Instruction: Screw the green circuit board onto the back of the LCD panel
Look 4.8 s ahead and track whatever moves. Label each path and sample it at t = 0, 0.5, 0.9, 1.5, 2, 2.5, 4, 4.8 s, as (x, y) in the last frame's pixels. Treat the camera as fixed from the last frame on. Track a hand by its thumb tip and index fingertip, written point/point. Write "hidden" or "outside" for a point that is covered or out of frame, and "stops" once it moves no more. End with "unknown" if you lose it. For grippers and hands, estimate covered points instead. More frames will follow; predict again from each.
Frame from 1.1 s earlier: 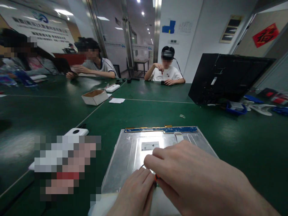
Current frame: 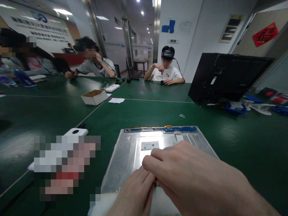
left hand: (152, 187)/(161, 184) (151, 186)/(163, 179) (152, 186)/(164, 177) (153, 186)/(162, 182) (153, 185)/(162, 181) (153, 185)/(162, 181) (152, 187)/(160, 186) (152, 188)/(160, 186)
right hand: (164, 180)/(157, 181) (173, 186)/(158, 185) (170, 186)/(156, 183) (161, 181)/(156, 180) (159, 179)/(158, 181) (159, 180)/(157, 181) (161, 183)/(157, 178) (161, 183)/(157, 178)

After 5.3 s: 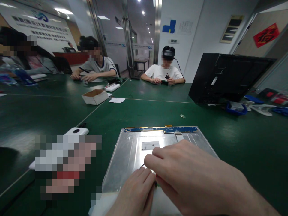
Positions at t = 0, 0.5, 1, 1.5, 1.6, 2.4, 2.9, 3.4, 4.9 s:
right hand: (162, 180)/(158, 179) (162, 184)/(159, 183) (161, 181)/(158, 179) (160, 177)/(157, 174) (159, 177)/(157, 175) (160, 180)/(157, 176) (159, 178)/(155, 173) (161, 178)/(156, 174) (158, 178)/(156, 176)

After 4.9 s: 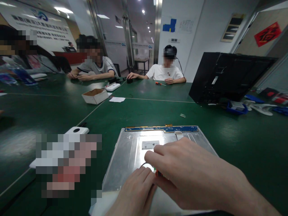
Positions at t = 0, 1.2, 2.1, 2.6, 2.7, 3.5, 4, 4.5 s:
right hand: (159, 177)/(157, 175) (156, 174)/(157, 172) (160, 176)/(157, 174) (154, 176)/(157, 169) (156, 173)/(157, 170) (159, 176)/(156, 177) (155, 175)/(157, 172) (158, 178)/(156, 177)

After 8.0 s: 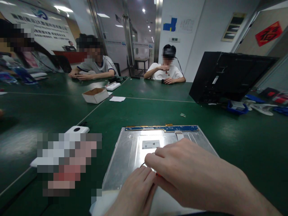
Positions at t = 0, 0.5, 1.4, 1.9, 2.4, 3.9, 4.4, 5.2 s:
right hand: (161, 178)/(159, 177) (157, 179)/(158, 176) (157, 179)/(158, 175) (162, 179)/(158, 177) (162, 180)/(157, 177) (160, 178)/(157, 177) (157, 175)/(158, 173) (159, 174)/(157, 172)

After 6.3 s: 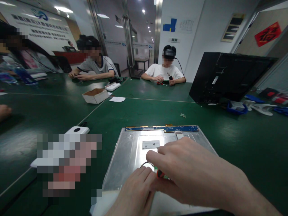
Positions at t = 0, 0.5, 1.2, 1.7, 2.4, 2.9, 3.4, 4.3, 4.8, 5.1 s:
right hand: (156, 180)/(158, 174) (160, 177)/(159, 178) (158, 178)/(158, 176) (156, 179)/(157, 179) (157, 177)/(158, 175) (159, 176)/(158, 175) (160, 176)/(159, 177) (162, 177)/(159, 177) (159, 178)/(161, 179) (158, 177)/(159, 177)

